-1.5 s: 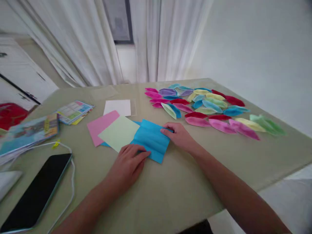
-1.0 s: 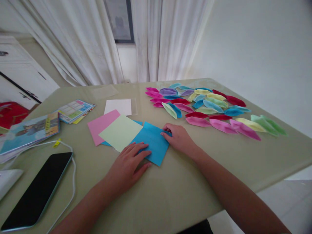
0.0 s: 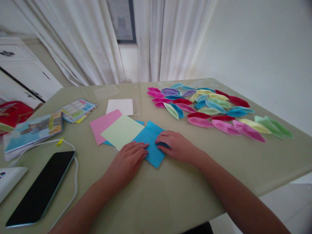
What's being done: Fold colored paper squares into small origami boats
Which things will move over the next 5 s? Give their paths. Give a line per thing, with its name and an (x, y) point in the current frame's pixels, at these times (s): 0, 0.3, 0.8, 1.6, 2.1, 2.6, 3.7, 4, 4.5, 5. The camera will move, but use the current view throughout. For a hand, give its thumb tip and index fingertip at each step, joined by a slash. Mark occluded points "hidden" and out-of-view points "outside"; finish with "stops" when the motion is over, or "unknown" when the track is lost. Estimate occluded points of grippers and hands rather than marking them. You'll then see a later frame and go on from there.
left hand: (146, 156)/(149, 154) (147, 159)/(149, 151) (149, 158)/(150, 156) (149, 158)/(148, 159) (148, 158)/(147, 159) (150, 157)/(149, 153) (149, 160)/(149, 162) (149, 159)/(148, 159) (148, 156)/(149, 156) (148, 157)/(148, 156)
right hand: (158, 148)/(156, 146) (158, 162)/(155, 156) (157, 159)/(156, 160) (162, 163)/(157, 163) (163, 164)/(155, 161) (162, 165)/(154, 162) (162, 169)/(158, 166) (161, 169)/(157, 166) (161, 170)/(156, 166) (162, 171)/(156, 166)

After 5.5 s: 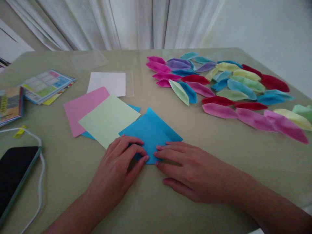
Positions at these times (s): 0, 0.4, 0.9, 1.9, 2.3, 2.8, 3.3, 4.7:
blue origami paper square: (150, 136) (150, 137) (150, 137) (147, 142) (143, 144) (142, 142) (142, 142) (144, 143)
left hand: (145, 156)/(145, 155) (145, 156)/(145, 154) (147, 159)/(146, 149) (139, 171)/(151, 161) (147, 175)/(153, 168) (143, 174)/(146, 175) (143, 173)/(150, 167) (143, 175)/(144, 179)
right hand: (163, 180)/(156, 171) (162, 182)/(153, 167) (163, 185)/(157, 170) (168, 143)/(167, 139) (166, 152)/(161, 140) (151, 178)/(154, 176) (155, 174)/(155, 172) (155, 169)/(157, 170)

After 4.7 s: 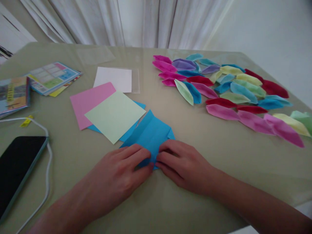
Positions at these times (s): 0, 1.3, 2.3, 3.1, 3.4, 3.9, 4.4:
blue origami paper square: (149, 139) (151, 139) (153, 142) (156, 146) (151, 146) (150, 141) (150, 139)
left hand: (148, 169)/(148, 173) (154, 167)/(149, 171) (145, 157)/(148, 146) (151, 169)/(158, 161) (152, 173)/(157, 170) (155, 172)/(156, 173) (152, 163)/(151, 164)
right hand: (159, 164)/(161, 165) (163, 179)/(171, 179) (165, 170)/(179, 163) (174, 139)/(181, 145) (169, 149)/(173, 138) (168, 159)/(164, 159) (166, 168)/(167, 166)

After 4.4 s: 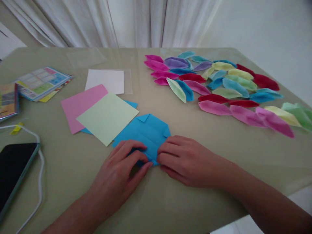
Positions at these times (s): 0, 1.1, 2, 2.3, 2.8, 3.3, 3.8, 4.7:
left hand: (147, 162)/(146, 163) (148, 160)/(147, 161) (147, 160)/(147, 159) (148, 160)/(148, 158) (146, 160)/(147, 158) (149, 161)/(148, 158) (146, 162)/(148, 154) (139, 168)/(155, 159)
right hand: (161, 166)/(162, 164) (163, 171)/(159, 171) (165, 173)/(169, 174) (165, 175)/(169, 174) (165, 182)/(163, 173) (162, 186)/(163, 173) (162, 189)/(164, 174) (163, 156)/(169, 153)

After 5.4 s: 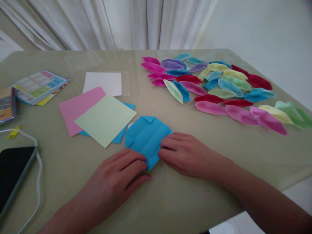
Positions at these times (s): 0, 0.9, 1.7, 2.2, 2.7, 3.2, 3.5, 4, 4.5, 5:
blue origami paper square: (148, 141) (148, 138) (148, 138) (148, 138) (150, 139) (150, 139) (145, 137) (144, 133) (142, 137) (141, 126)
left hand: (149, 175)/(149, 170) (146, 173)/(152, 169) (147, 172)/(154, 170) (147, 172)/(153, 170) (149, 173)/(153, 171) (148, 172)/(154, 168) (128, 154)/(141, 148) (125, 143)/(133, 137) (143, 160)/(144, 138) (122, 136)/(125, 134)
right hand: (159, 158)/(164, 159) (157, 159)/(160, 158) (157, 159)/(158, 157) (156, 158)/(156, 157) (166, 179)/(160, 175) (165, 171)/(169, 174) (160, 166)/(166, 157) (161, 150)/(161, 146) (162, 147)/(157, 146) (164, 133)/(165, 135)

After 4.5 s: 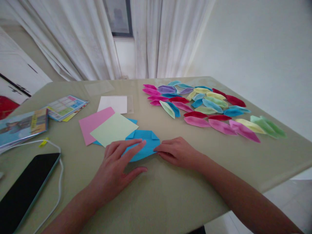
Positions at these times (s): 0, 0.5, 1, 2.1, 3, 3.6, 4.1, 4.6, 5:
blue origami paper square: (142, 144) (142, 135) (144, 147) (150, 148) (156, 153) (156, 153) (158, 148) (153, 135) (153, 134)
left hand: (143, 163)/(144, 143) (128, 142)/(130, 142) (131, 148)/(130, 149) (138, 149)/(139, 148) (157, 169)/(155, 169) (155, 184)/(154, 168) (148, 171)/(154, 153) (145, 163)/(146, 148) (143, 159)/(149, 150)
right hand: (158, 153)/(154, 153) (159, 140)/(160, 143) (158, 146)/(158, 144) (159, 141)/(162, 138) (153, 156)/(147, 162) (169, 132)/(170, 149) (167, 127)/(168, 142) (158, 152)/(169, 113) (154, 165)/(151, 150)

